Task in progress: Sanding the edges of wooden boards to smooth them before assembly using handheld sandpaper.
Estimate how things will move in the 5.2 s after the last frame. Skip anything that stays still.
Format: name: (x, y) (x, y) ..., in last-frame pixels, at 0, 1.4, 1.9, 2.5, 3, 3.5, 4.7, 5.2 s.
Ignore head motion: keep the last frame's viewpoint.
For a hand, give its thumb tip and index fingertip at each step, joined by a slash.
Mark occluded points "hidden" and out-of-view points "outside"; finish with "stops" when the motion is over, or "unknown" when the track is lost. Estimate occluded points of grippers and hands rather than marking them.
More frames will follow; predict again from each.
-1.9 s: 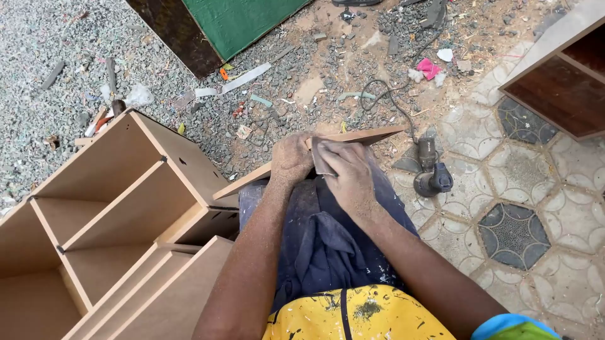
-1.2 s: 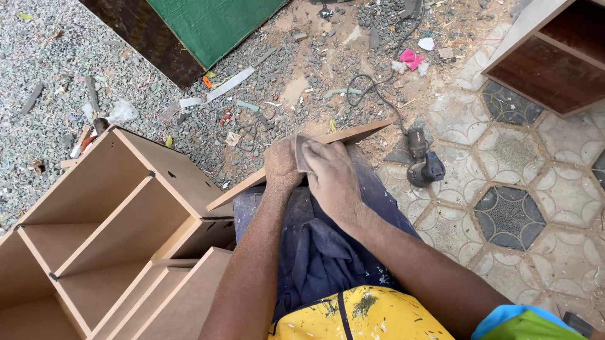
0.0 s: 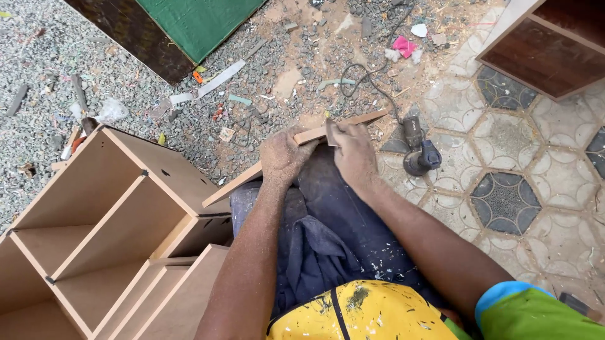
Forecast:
folded sandpaper sheet: (330, 133) (330, 124) (306, 146) (293, 145) (349, 132) (316, 145) (361, 129) (358, 119)
light brown MDF board: (301, 144) (299, 145) (294, 148) (282, 156) (307, 145) (304, 143) (331, 130) (333, 138)
left hand: (317, 139)/(310, 136) (244, 111)/(289, 112) (273, 112)/(295, 123) (233, 120)/(252, 108) (312, 152)/(308, 135) (314, 147)/(312, 133) (318, 126)/(324, 127) (338, 121)/(331, 137)
right hand: (339, 147)/(333, 131) (321, 146)/(346, 96) (312, 161)/(301, 118) (298, 145)/(275, 127) (352, 142)/(350, 122) (329, 156)/(314, 134) (347, 131)/(362, 118) (346, 107)/(366, 117)

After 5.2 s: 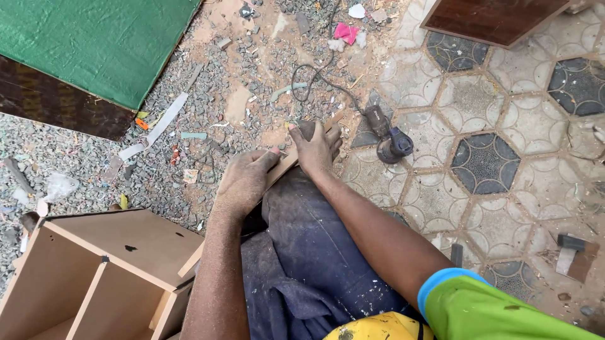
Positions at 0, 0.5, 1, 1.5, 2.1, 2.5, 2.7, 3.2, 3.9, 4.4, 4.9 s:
folded sandpaper sheet: (308, 130) (318, 129) (273, 188) (308, 143) (264, 177) (299, 150) (299, 152) (303, 126) (275, 189) (282, 161) (280, 162)
light brown MDF board: (281, 170) (275, 174) (266, 176) (263, 181) (261, 188) (265, 178) (267, 177) (268, 177) (260, 182) (247, 186) (241, 188)
left hand: (279, 152)/(280, 167) (263, 134)/(266, 150) (239, 132)/(249, 149) (229, 136)/(240, 148) (217, 137)/(228, 138) (231, 129)/(243, 144) (262, 144)/(265, 169) (254, 130)/(263, 162) (231, 131)/(236, 147) (217, 136)/(236, 146) (209, 139)/(234, 149)
right hand: (289, 125)/(317, 124) (296, 120)/(328, 140) (275, 193)/(264, 174) (323, 153)/(306, 141) (284, 183)/(260, 170) (279, 156)/(303, 144) (285, 133)/(313, 137) (284, 114)/(322, 132) (275, 194)/(247, 171) (296, 175)/(272, 148) (274, 165)/(264, 162)

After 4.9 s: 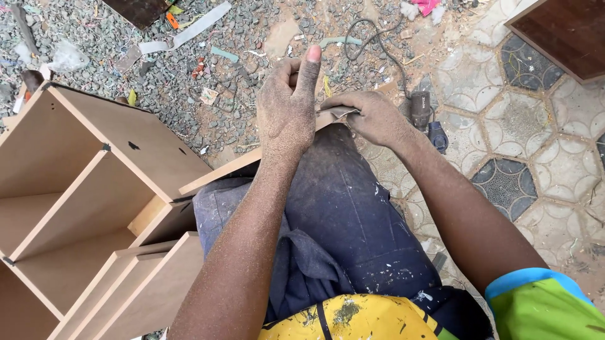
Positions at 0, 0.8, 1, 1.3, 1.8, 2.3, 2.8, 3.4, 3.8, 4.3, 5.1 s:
folded sandpaper sheet: (340, 112) (339, 109) (309, 143) (335, 115) (369, 102) (304, 76) (304, 69) (326, 85) (296, 100) (278, 103) hidden
light brown MDF board: (316, 123) (309, 124) (302, 128) (319, 119) (321, 120) (301, 117) (289, 117) (292, 123) (293, 129) (298, 126) (301, 123)
left hand: (315, 51)/(318, 77) (285, 47)/(294, 61) (292, 42)/(303, 71) (309, 40)/(312, 72) (323, 49)/(312, 71) (292, 51)/(264, 42) (279, 59)/(239, 41) (270, 60)/(223, 44) (271, 62)/(228, 48) (262, 67)/(229, 53) (270, 59)/(269, 68)
right hand: (334, 113)/(322, 107) (345, 135)/(339, 85) (319, 152)/(312, 107) (334, 144)/(336, 97) (379, 90)/(391, 56) (297, 69)/(297, 56) (295, 62)/(290, 67) (320, 61)/(328, 70) (295, 76)/(293, 79) (262, 102)/(265, 89) (310, 64)/(317, 77)

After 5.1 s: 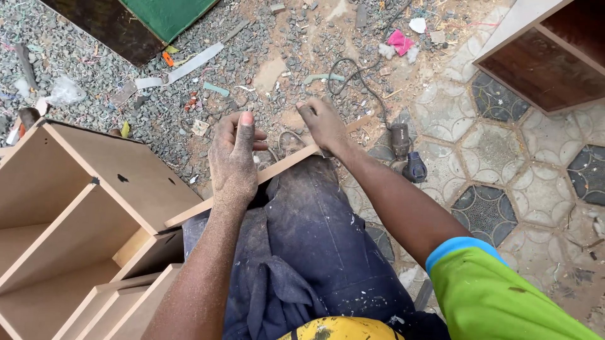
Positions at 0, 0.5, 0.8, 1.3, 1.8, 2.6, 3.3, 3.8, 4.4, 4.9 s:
folded sandpaper sheet: hidden hidden hidden (298, 141) (343, 134) (327, 133) (306, 141) (309, 151) (327, 139) (314, 143)
light brown MDF board: (281, 166) (271, 173) (265, 177) (286, 169) (274, 176) (261, 170) stops
left hand: (249, 112)/(252, 116) (224, 130)/(209, 104) (227, 129)/(202, 106) (283, 112)/(282, 134) (311, 166)/(306, 165) (296, 144)/(298, 150) (294, 151)/(296, 157) stops
right hand: (295, 106)/(303, 117) (302, 130)/(313, 136) (258, 134)/(261, 136) (309, 118)/(301, 121) (332, 137)/(347, 122) (329, 154)/(320, 133) (305, 158)/(298, 143) (311, 165)/(303, 152) (331, 155)/(325, 142) (319, 156)/(316, 142)

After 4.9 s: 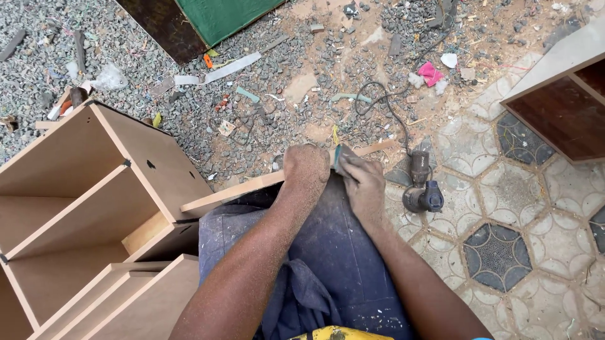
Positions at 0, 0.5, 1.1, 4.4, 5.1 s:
folded sandpaper sheet: (338, 161) (336, 170) (351, 165) hidden (221, 224)
light brown MDF board: (284, 178) (282, 187) (285, 185) (236, 155) (204, 226)
left hand: (318, 167)/(316, 175) (315, 162)/(312, 170) (320, 164)/(316, 170) (291, 116)/(285, 106) (184, 197)/(215, 144)
right hand: (341, 173)/(341, 160) (334, 186)/(331, 172) (349, 180)/(346, 167) (305, 138)/(297, 132) (235, 230)/(184, 206)

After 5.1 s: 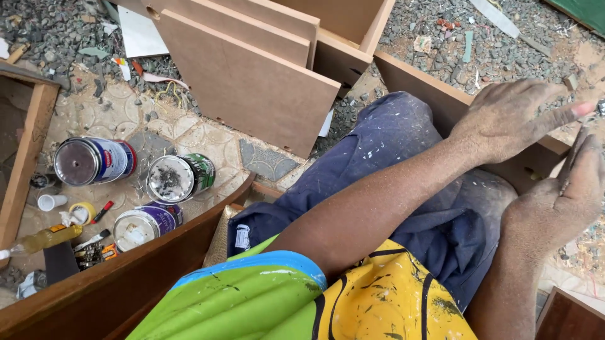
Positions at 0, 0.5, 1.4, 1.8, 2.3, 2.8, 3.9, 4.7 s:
folded sandpaper sheet: (573, 156) (571, 145) (568, 123) outside (572, 178) (545, 163) (543, 167) (547, 177)
light brown MDF board: (473, 127) (449, 124) (484, 131) (484, 131) (468, 120) (474, 130) (496, 146) (513, 153)
left hand: (584, 114)/(563, 103) (553, 133)/(557, 105) (537, 96)/(570, 90) outside/(586, 189) (529, 147)/(533, 109) (493, 156)/(523, 123) (526, 143)/(521, 122) (547, 143)/(536, 118)
right hand: (572, 170)/(581, 120) (551, 173)/(534, 157) (537, 138)/(573, 97) (595, 165)/outside (543, 184)/(590, 162) (526, 169)/(569, 144) (521, 167)/(557, 159) (526, 171)/(547, 169)

